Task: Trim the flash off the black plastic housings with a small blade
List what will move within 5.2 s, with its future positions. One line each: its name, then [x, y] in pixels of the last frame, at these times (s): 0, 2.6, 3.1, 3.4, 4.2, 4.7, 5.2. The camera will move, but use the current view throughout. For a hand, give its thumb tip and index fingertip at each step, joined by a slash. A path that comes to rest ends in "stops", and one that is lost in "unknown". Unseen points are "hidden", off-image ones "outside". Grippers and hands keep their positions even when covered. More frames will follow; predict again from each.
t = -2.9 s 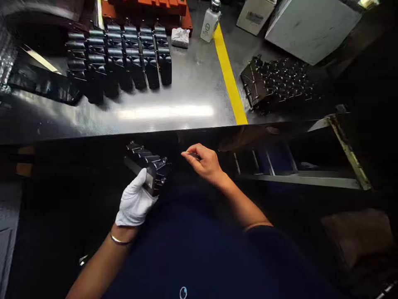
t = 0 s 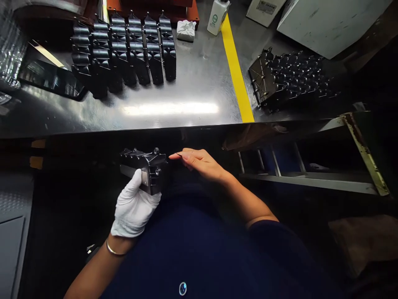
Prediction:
black plastic housing with silver strip: [144, 169] hidden [117, 167] [112, 170] [122, 168] [128, 167] [139, 169]
small metal trimming blade: [188, 158] [194, 162] [188, 176] [188, 176] [194, 166] [200, 172] [207, 168]
right hand: [182, 155]/[170, 160] [186, 157]/[178, 160] [175, 175]/[173, 185] [174, 176]/[178, 187] [184, 164]/[181, 160] [178, 169]/[178, 174] [182, 184]/[193, 185]

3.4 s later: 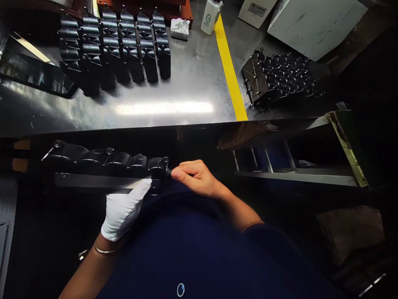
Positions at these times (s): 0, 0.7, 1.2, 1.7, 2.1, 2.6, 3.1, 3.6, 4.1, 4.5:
black plastic housing with silver strip: [107, 169] [117, 167] [123, 166] [135, 167] [144, 169] [147, 168] [141, 165] [166, 163] [158, 188] [161, 194]
small metal trimming blade: [185, 174] [191, 163] [197, 170] [203, 165] [201, 163] [199, 161] [200, 171] [190, 162] [188, 167] [186, 174]
left hand: [153, 176]/[148, 170] [157, 176]/[155, 175] [155, 184]/[156, 171] unknown
right hand: [171, 173]/[175, 185] [180, 161]/[178, 158] [175, 167]/[175, 172] [179, 181]/[190, 183] [175, 178]/[187, 177] [175, 181]/[188, 178] [180, 196]/[194, 189] [165, 184]/[161, 155] [172, 167]/[169, 169] [174, 178]/[173, 180]

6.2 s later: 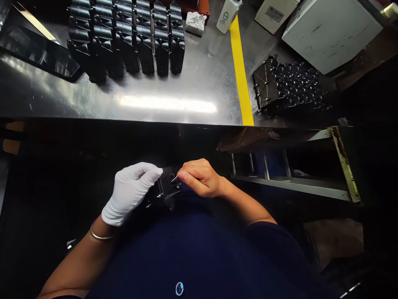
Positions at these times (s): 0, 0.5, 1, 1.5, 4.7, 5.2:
black plastic housing with silver strip: [164, 188] [166, 189] [166, 190] [163, 187] [134, 103] [119, 97]
small metal trimming blade: [187, 174] [194, 184] [189, 185] [186, 182] [229, 100] [229, 100]
black plastic housing with silver strip: hidden hidden hidden hidden [357, 111] [203, 89]
left hand: [161, 169]/[156, 176] [164, 174]/[160, 180] [165, 173]/[161, 181] [160, 167]/[156, 175] [162, 86]/[156, 90] [203, 121]/[188, 88]
right hand: [180, 176]/[184, 186] [184, 187]/[187, 196] [176, 207]/[196, 189] [173, 198]/[190, 185] [353, 113]/[326, 123] [207, 93]/[197, 113]

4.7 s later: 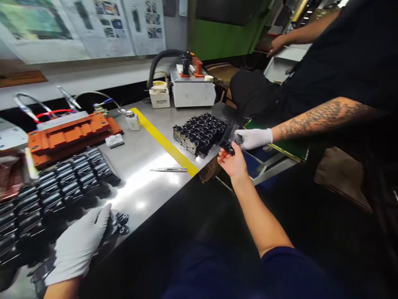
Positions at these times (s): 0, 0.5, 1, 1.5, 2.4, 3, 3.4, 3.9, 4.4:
black plastic housing with silver strip: [84, 247] [62, 255] stops
black plastic housing with silver strip: [231, 137] [141, 183] [134, 184] [137, 184] [137, 186] [136, 185] [139, 187] [134, 183] [134, 184]
white cloth wiping pad: [114, 140] [114, 140] [111, 141] [133, 112] [142, 182] [133, 189] [132, 193] [146, 169] [146, 181]
left hand: [107, 205]/[104, 210] [157, 203]/[129, 193] [144, 196]/[110, 193] [145, 199]/[112, 193] [147, 200]/[110, 197] [148, 202]/[104, 202] [149, 204]/[105, 206] [147, 200]/[105, 199] [146, 200]/[104, 200]
right hand: [230, 139]/[226, 149] [143, 190]/[147, 204] [103, 147]/[113, 135] [135, 113]/[133, 109] [146, 183]/[136, 179] [138, 191]/[129, 187] [135, 196]/[126, 193] [147, 188]/[138, 184] [150, 189]/[141, 186]

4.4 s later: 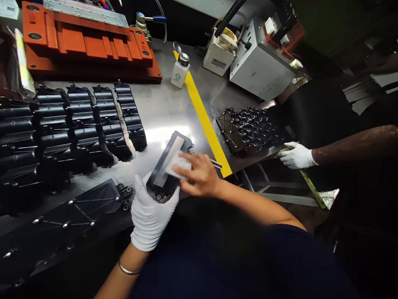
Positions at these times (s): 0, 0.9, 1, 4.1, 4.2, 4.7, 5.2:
black plastic housing with silver strip: [170, 165] [166, 184] [166, 188] hidden hidden hidden hidden
white cloth wiping pad: [179, 164] [187, 123] [189, 124] [165, 77] [152, 82] [125, 78] [118, 83]
left hand: [175, 188]/[136, 176] [173, 209]/[124, 196] [173, 214]/[123, 202] unknown
right hand: [184, 178]/[174, 169] [184, 129]/[183, 118] [187, 135]/[184, 125] [173, 88]/[174, 86] [164, 91]/[164, 88] [129, 83]/[129, 81] [144, 106]/[141, 92]

